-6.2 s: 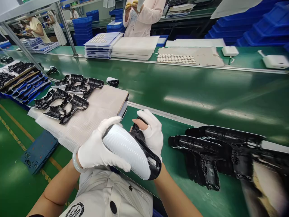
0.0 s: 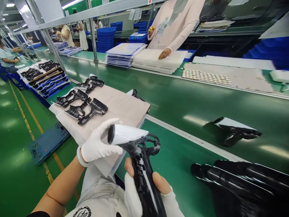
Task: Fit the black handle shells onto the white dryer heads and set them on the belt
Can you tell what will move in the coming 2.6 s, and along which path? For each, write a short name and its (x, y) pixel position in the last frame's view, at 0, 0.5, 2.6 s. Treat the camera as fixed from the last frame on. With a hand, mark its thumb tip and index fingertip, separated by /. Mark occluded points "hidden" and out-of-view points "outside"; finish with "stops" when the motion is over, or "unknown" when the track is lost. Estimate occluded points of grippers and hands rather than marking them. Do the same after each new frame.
black and white dryer half shell: (140, 151) (136, 154) (158, 166)
black and white dryer half shell: (130, 151) (129, 150) (147, 174)
left hand: (122, 152)/(118, 121) (124, 153)/(121, 122) (147, 189)/(136, 130)
right hand: (154, 172)/(134, 177) (133, 185)/(118, 175) (141, 146)/(138, 147)

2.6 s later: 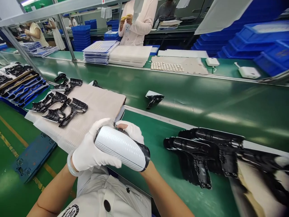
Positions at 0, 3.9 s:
black and white dryer half shell: (126, 145) (129, 93)
black and white dryer half shell: (118, 154) (128, 95)
black and white dryer half shell: (56, 115) (42, 127)
left hand: (120, 167)/(109, 120) (31, 123)/(41, 122)
right hand: (119, 134)/(116, 134) (89, 111)/(87, 110)

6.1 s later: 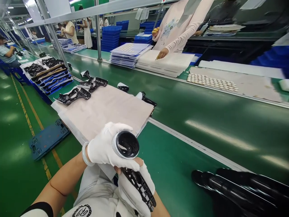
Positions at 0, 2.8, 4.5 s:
black and white dryer half shell: (133, 158) (186, 185) (200, 196)
black and white dryer half shell: (123, 162) (161, 186) (177, 197)
left hand: (142, 171)/(133, 136) (157, 207)/(144, 136) (154, 205)/(148, 138)

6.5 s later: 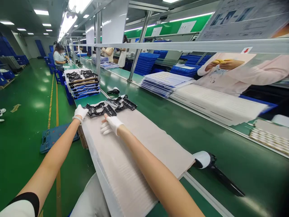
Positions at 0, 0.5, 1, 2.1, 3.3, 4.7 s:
black and white dryer half shell: (108, 111) (118, 113) (178, 186) (157, 204) (161, 209) outside
black and white dryer half shell: (92, 111) (81, 110) (124, 167) (154, 212) outside hidden
left hand: (87, 108)/(84, 107) (82, 105)/(84, 107) (121, 140)/(126, 148) (151, 199)/(160, 180) (152, 212)/(160, 189) outside/(166, 186)
right hand: (102, 113)/(102, 117) (117, 119)/(115, 117) (168, 197)/(174, 179) outside/(165, 198) outside/(176, 208) unknown

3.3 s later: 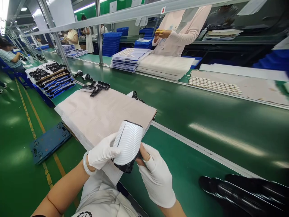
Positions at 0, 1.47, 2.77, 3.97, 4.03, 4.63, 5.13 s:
black and white dryer half shell: (130, 145) (135, 158) (146, 161) (157, 168) (157, 168) (171, 181) (172, 180)
black and white dryer half shell: (119, 145) (126, 162) (138, 155) (150, 157) (151, 157) (164, 166) (158, 187)
left hand: (123, 149)/(132, 136) (139, 171)/(131, 130) (143, 168)/(129, 128) (128, 144)/(134, 131) (129, 145)/(134, 130) (159, 191)/(144, 135) (165, 212)/(153, 141)

